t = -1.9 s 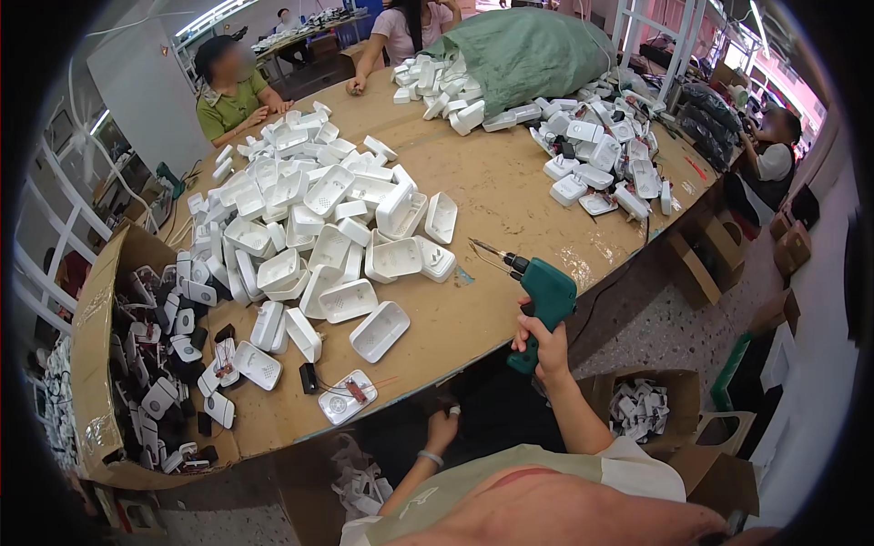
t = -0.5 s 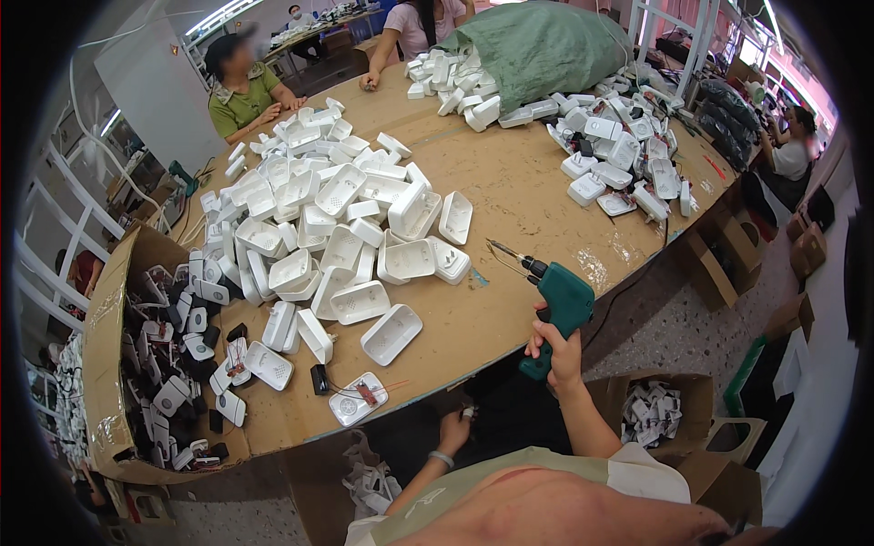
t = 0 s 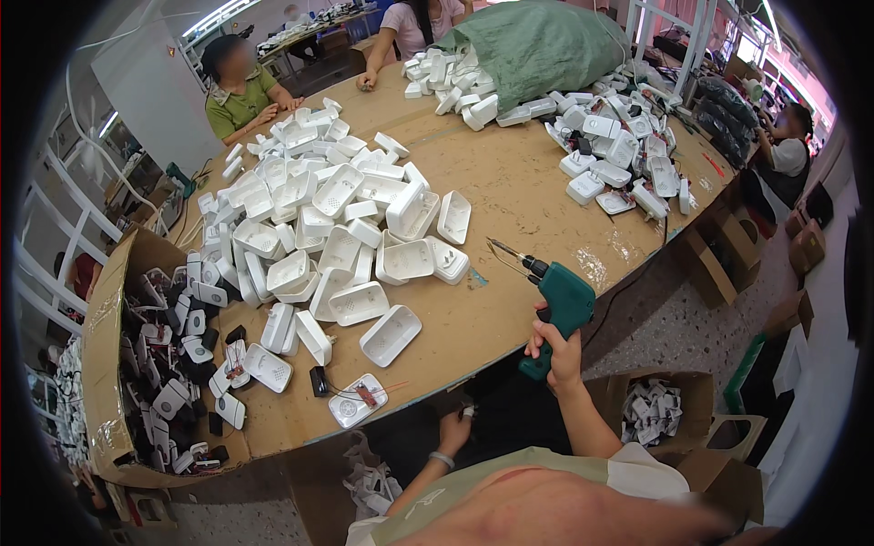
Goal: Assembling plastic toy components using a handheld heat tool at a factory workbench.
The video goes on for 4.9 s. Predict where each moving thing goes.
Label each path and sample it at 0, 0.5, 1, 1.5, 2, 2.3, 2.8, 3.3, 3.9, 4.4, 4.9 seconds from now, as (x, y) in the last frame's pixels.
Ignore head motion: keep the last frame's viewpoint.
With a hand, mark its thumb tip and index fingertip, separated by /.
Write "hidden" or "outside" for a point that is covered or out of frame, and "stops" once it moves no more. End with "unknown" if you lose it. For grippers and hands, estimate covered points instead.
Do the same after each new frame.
green soldering gun: (564, 294) (564, 294) (564, 293) (564, 297) (569, 294) (574, 306) (556, 325) (518, 343) (489, 350) stops
left hand: (470, 407)/(468, 407) (459, 400)/(468, 401) (460, 400)/(469, 402) (457, 401)/(465, 404) (464, 426)/(462, 410) (382, 401)/(328, 392) (394, 384)/(391, 375) (399, 346)/(392, 341) stops

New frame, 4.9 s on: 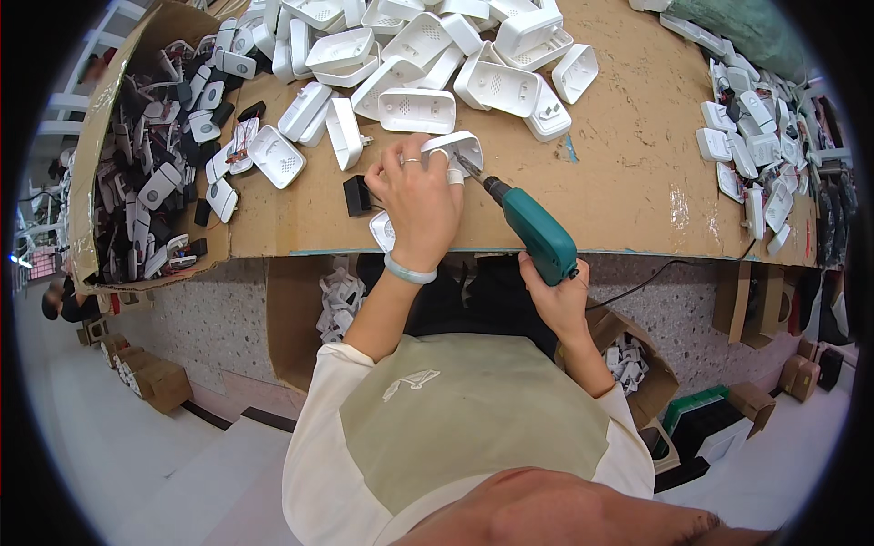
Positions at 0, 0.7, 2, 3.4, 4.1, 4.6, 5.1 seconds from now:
green soldering gun: (538, 233) (578, 247) (551, 233) (533, 222) (583, 253) (609, 258) (609, 255)
white cover with circuit board and black block: (382, 229) (383, 227) (385, 223) (386, 223) (385, 221) (387, 215) (383, 253)
white plastic shell: (455, 153) (456, 154) (446, 147) (451, 151) (453, 152) (448, 148) (380, 229)
left hand: (449, 178)/(441, 163) (447, 177)/(441, 162) (439, 172)/(434, 161) (447, 168)/(442, 154) (448, 165)/(440, 155) (439, 166)/(431, 152) (371, 238)/(366, 220)
right hand: (523, 258)/(528, 244) (548, 265)/(551, 267) (528, 258)/(532, 251) (521, 249)/(528, 233) (552, 268)/(555, 253) (571, 277)/(584, 254) unknown

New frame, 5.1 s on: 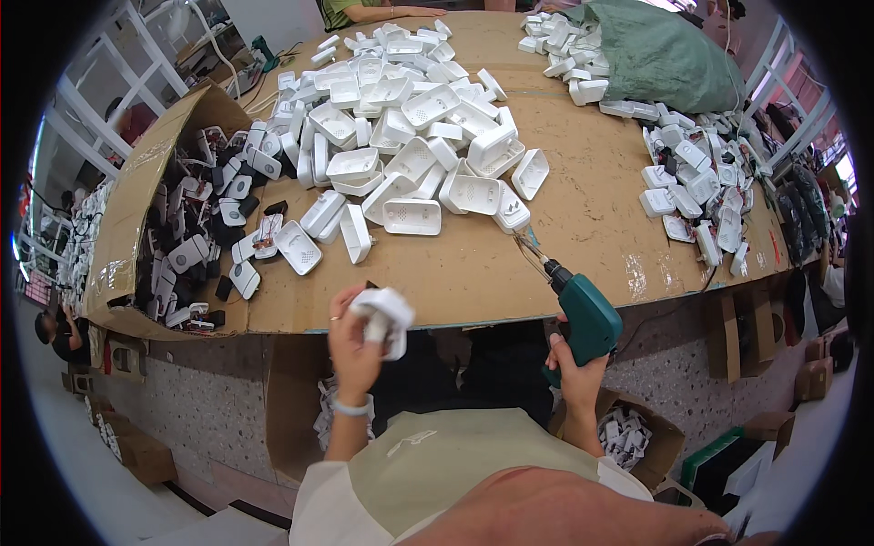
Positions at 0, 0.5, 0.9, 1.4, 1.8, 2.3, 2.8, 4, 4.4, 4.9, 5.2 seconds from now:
green soldering gun: (574, 312) (573, 308) (612, 309) (661, 330) (645, 312) (655, 300) (669, 320) (656, 309) (648, 301) (644, 290) (636, 294)
white plastic shell: (411, 217) (411, 217) (411, 217) (421, 218) (457, 206) (465, 204) hidden hidden hidden hidden hidden
left hand: (377, 319)/(373, 304) (333, 418)/(335, 414) (346, 393)/(332, 391) (404, 232)/(404, 200) (442, 213)/(440, 200) (457, 212)/(408, 161) (509, 146)/(496, 124) (437, 209)/(415, 178) (423, 103)/(429, 96) (435, 279)/(433, 274) (431, 294)/(424, 270)

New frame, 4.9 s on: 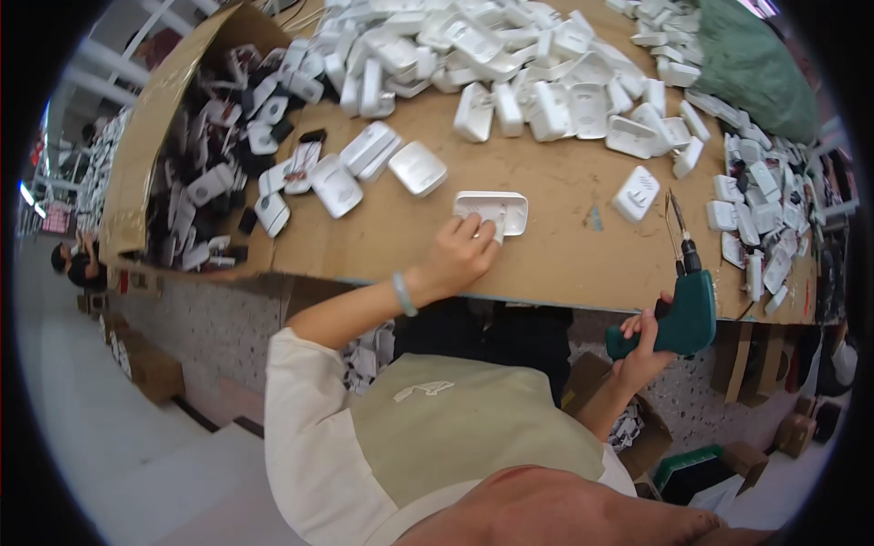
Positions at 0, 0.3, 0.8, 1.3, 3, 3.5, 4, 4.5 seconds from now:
green soldering gun: (690, 313) (683, 318) (687, 325) (692, 329) (694, 342) (690, 326) (689, 330) (685, 323)
white plastic shell: (417, 168) (417, 168) (417, 168) (412, 172) (456, 212) (431, 234) (481, 241) (493, 221)
white plastic shell: (492, 213) (484, 213) (509, 192) hidden hidden hidden hidden hidden
left hand: (484, 243)/(483, 237) (478, 260)/(475, 234) (477, 190)/(481, 170) (393, 159)/(367, 121) (505, 126)/(504, 108) (457, 254)/(441, 216) (466, 236)/(469, 216) (471, 222)/(479, 202)
right hand: (647, 308)/(664, 293) (637, 313)/(656, 294) (642, 319)/(661, 304) (652, 322)/(668, 305) (653, 333)/(672, 320) (651, 319)/(667, 304) (644, 325)/(664, 308) (638, 318)/(656, 302)

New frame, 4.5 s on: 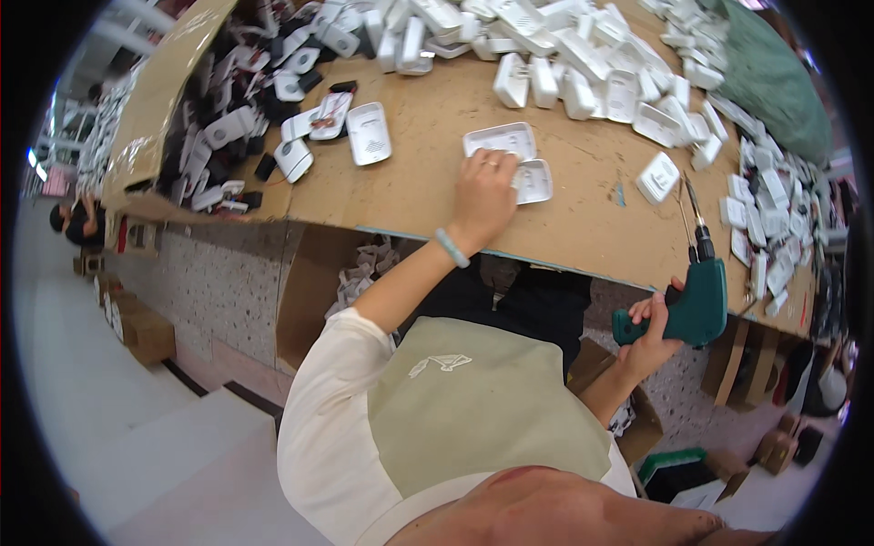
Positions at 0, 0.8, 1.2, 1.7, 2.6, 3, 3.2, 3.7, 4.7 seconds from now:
green soldering gun: (701, 303) (701, 291) (708, 304) (698, 289) (698, 269) (659, 297) (638, 308) (583, 321) (577, 300)
white plastic shell: (529, 182) (517, 174) (517, 174) (517, 174) (517, 174) (531, 178) (533, 195) (535, 205) (536, 203)
white plastic shell: (369, 132) (451, 100) (479, 103) stops
white cover with circuit board and black block: (330, 115) (330, 115) (336, 118) (343, 122) (451, 192) (458, 182) (457, 194) (451, 213) (451, 215)
left hand: (503, 182)/(514, 163) (425, 104)/(436, 85) (378, 71)/(358, 67) (343, 110)/(345, 104) (513, 186)/(513, 183) (523, 189)/(520, 185) (521, 213)/(520, 208) (512, 221)/(514, 216) (514, 219)/(519, 209)
right hand: (657, 293)/(675, 280) (659, 284)/(674, 268) (669, 293)/(683, 277) (653, 281)/(669, 265) (648, 276)/(663, 252) (614, 303)/(636, 281) (599, 316)/(619, 293) (563, 332)/(573, 322) (558, 313)/(567, 305)

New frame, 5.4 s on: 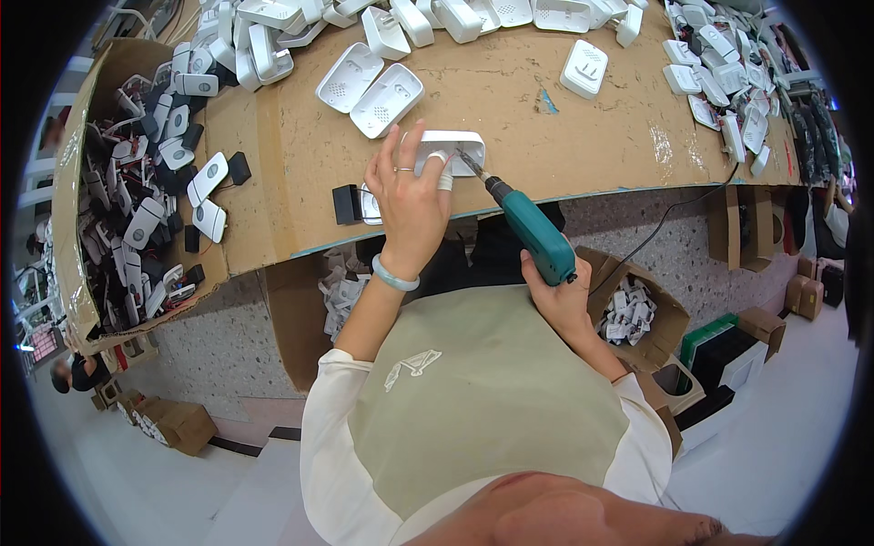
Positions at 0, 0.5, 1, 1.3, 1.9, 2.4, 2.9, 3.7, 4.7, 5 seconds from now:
green soldering gun: (537, 235) (535, 240) (562, 248) (553, 249) (565, 249) (565, 249) (541, 234) (534, 228) (580, 246) (578, 246)
left hand: (440, 174)/(440, 166) (441, 181)/(442, 166) (438, 178)/(439, 163) (438, 180)/(434, 164) (431, 194)/(437, 177) (434, 178)/(435, 170) (444, 165)/(441, 153) stops
right hand: (527, 255)/(532, 239) (528, 259)/(534, 238) (539, 266)/(546, 258) (533, 269)/(544, 263) (540, 269)/(547, 265) (541, 268)/(549, 264) (527, 252)/(536, 232) (524, 247)/(531, 232) (548, 261)/(554, 255) (545, 260)/(552, 254)

